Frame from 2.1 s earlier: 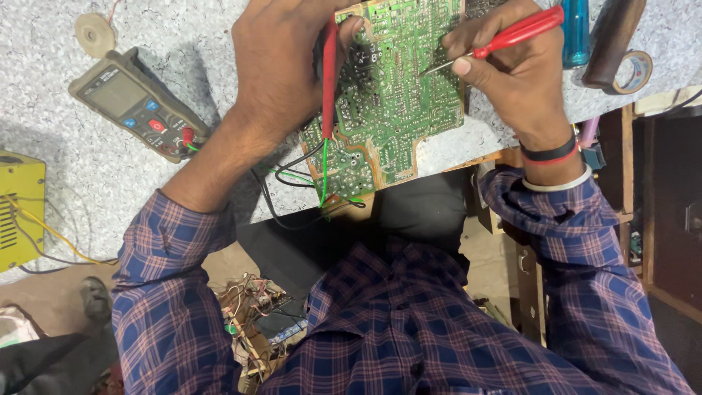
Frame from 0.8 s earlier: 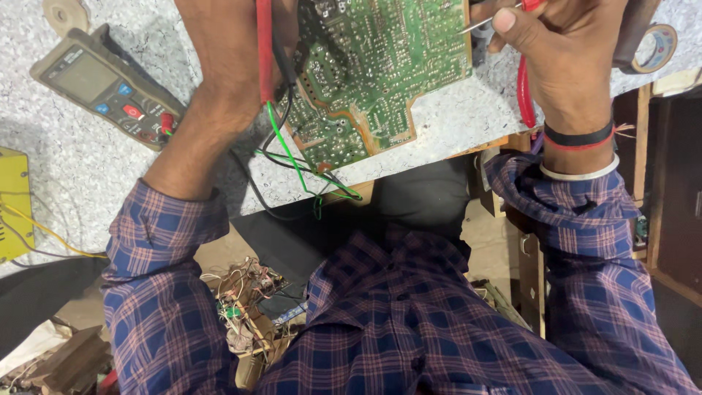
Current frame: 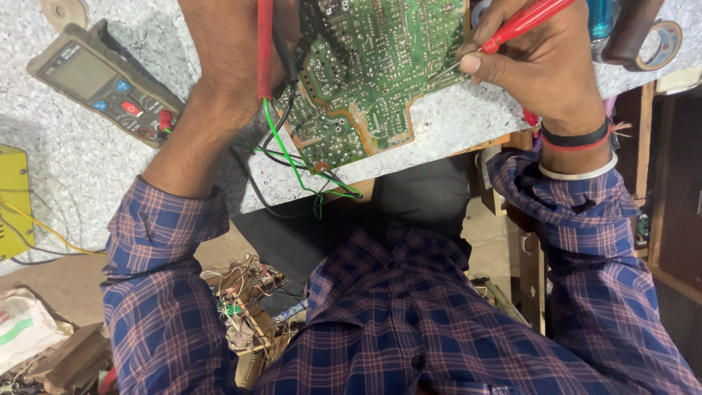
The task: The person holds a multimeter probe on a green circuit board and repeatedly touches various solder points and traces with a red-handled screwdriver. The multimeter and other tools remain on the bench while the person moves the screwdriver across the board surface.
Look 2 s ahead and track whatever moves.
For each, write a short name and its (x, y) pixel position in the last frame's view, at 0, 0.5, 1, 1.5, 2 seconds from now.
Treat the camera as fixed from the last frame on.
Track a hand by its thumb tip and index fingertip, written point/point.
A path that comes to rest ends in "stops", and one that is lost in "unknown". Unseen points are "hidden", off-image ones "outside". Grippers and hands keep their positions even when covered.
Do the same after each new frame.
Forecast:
red-handled screwdriver: (506, 34) (526, 3) (525, 2) (507, 16) outside
green circuit board: (377, 60) (383, 37) (387, 40) (372, 45) hidden
red and black multimeter probes: (271, 46) (278, 19) (281, 24) (270, 25) hidden
left hand: (280, 6)/(283, 20) outside outside outside/(284, 12) unknown
right hand: (465, 63)/(483, 43) (491, 22)/(496, 19) (487, 27)/(498, 12) (472, 49)/(483, 25) outside

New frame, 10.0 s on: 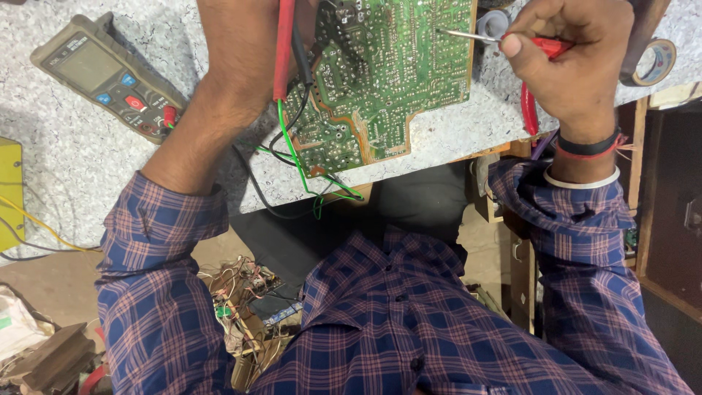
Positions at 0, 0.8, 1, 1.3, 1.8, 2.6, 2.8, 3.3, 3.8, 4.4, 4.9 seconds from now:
red-handled screwdriver: (529, 45) (513, 50) (511, 53) (500, 73) (473, 115) (522, 84) (550, 69) (563, 67) (579, 47) (582, 66) (571, 105)
green circuit board: (383, 69) (390, 66) (390, 69) (383, 79) (347, 109) (384, 108) (415, 94) (448, 83) (464, 57) (476, 59) (480, 65)
red and black multimeter probes: (290, 45) (297, 41) (297, 45) (273, 60) (231, 90) (273, 88) (314, 70) (356, 53) (372, 30) (390, 33) (395, 38)
left hand: (300, 6)/(301, 16) outside/(311, 11) outside/(316, 7) outside (269, 26)/(256, 38) (316, 13)/(298, 21) outside outside/(378, 3) outside outside outside/(409, 8)
right hand: (509, 43)/(516, 42) (494, 50)/(503, 45) (491, 55)/(502, 49) (476, 83)/(497, 65) (451, 133)/(466, 111) (500, 92)/(506, 63) (534, 67)/(534, 54) (548, 64)/(554, 53) (560, 50)/(563, 39) (571, 72)/(583, 45) (542, 100)/(559, 79)

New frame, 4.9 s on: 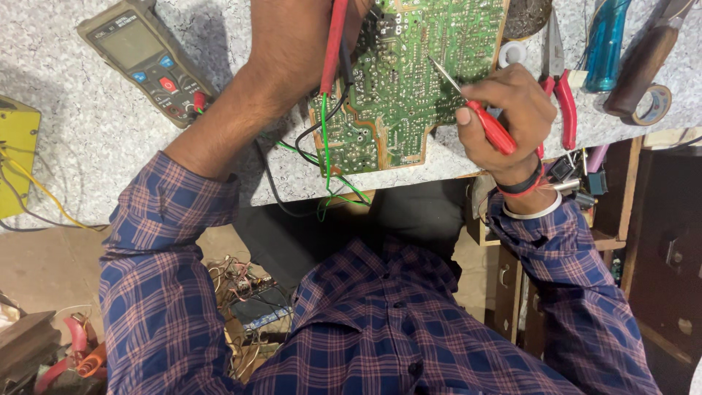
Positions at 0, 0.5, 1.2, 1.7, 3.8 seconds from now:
red-handled screwdriver: (479, 113) (468, 111) (482, 96) (504, 80) (492, 92)
green circuit board: (408, 72) (416, 66) (430, 52) (439, 40) hidden
red and black multimeter probes: (336, 42) (345, 38) (360, 22) (367, 10) hidden
left hand: outside/(348, 18) outside/(360, 19) outside/(370, 3) outside unknown
right hand: (456, 107)/(471, 91) (452, 99)/(455, 75) (462, 83)/(469, 59) (480, 64)/(493, 40) (473, 79)/(479, 60)

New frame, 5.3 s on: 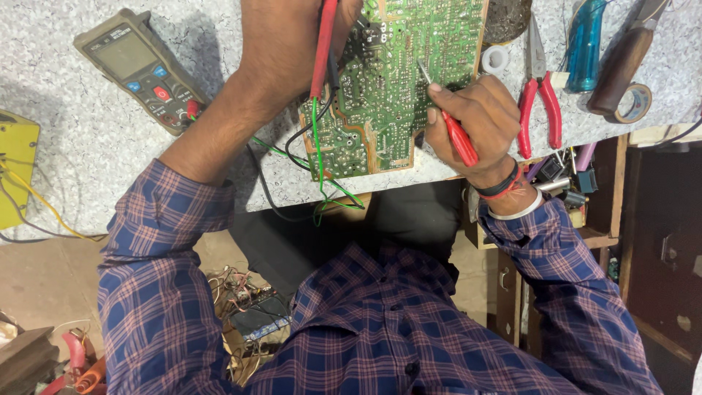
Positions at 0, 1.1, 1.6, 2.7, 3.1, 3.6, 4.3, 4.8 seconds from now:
red-handled screwdriver: (451, 122) (443, 105) (441, 102) (438, 82) (434, 89) (434, 90) (432, 85) (430, 82)
green circuit board: (393, 80) (389, 64) (388, 61) (380, 40) (377, 44) stops
red and black multimeter probes: (326, 46) (321, 29) (319, 25) outside (308, 4) stops
left hand: outside/(335, 22) outside/(328, 7) outside outside outside outside stops
right hand: (430, 103)/(433, 88) (427, 89)/(430, 72) (425, 88)/(426, 69) (420, 68)/(422, 49) (415, 74)/(419, 55) (415, 76)/(418, 57) (414, 74)/(417, 51) (412, 75)/(414, 51)

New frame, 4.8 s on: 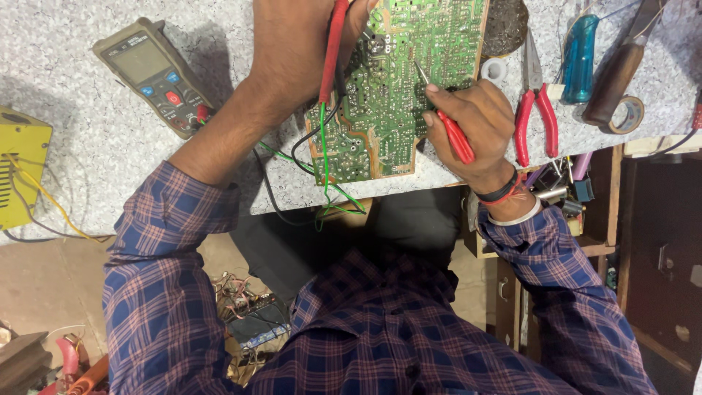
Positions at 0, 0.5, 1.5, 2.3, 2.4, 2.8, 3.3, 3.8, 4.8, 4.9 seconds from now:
red-handled screwdriver: (445, 118) (446, 119) (448, 128) (427, 129) (426, 127) (425, 128) (426, 129) (428, 132) (425, 139) (424, 139)
green circuit board: (396, 83) (395, 84) (399, 89) (381, 93) (379, 92) (374, 94) (377, 99) (378, 102) stops
red and black multimeter probes: (333, 50) (334, 51) (338, 59) (311, 58) (310, 57) (307, 58) (312, 61) (312, 64) (309, 74) (309, 74)
left hand: (365, 6)/(358, 6) (364, 6)/(356, 6) (368, 15)/(359, 19) (355, 10)/(335, 5) (354, 8)/(335, 2) (351, 10)/(333, 2) (354, 13)/(333, 7) (356, 16)/(334, 11) (352, 25)/(335, 21) (351, 24)/(335, 20)
right hand: (428, 111)/(432, 91) (427, 109)/(432, 90) (431, 116)/(434, 96) (413, 119)/(416, 98) (411, 118)/(415, 96) (407, 119)/(412, 96) (411, 119)/(415, 97) (411, 122)/(416, 102) (408, 130)/(412, 110) (408, 130)/(412, 109)

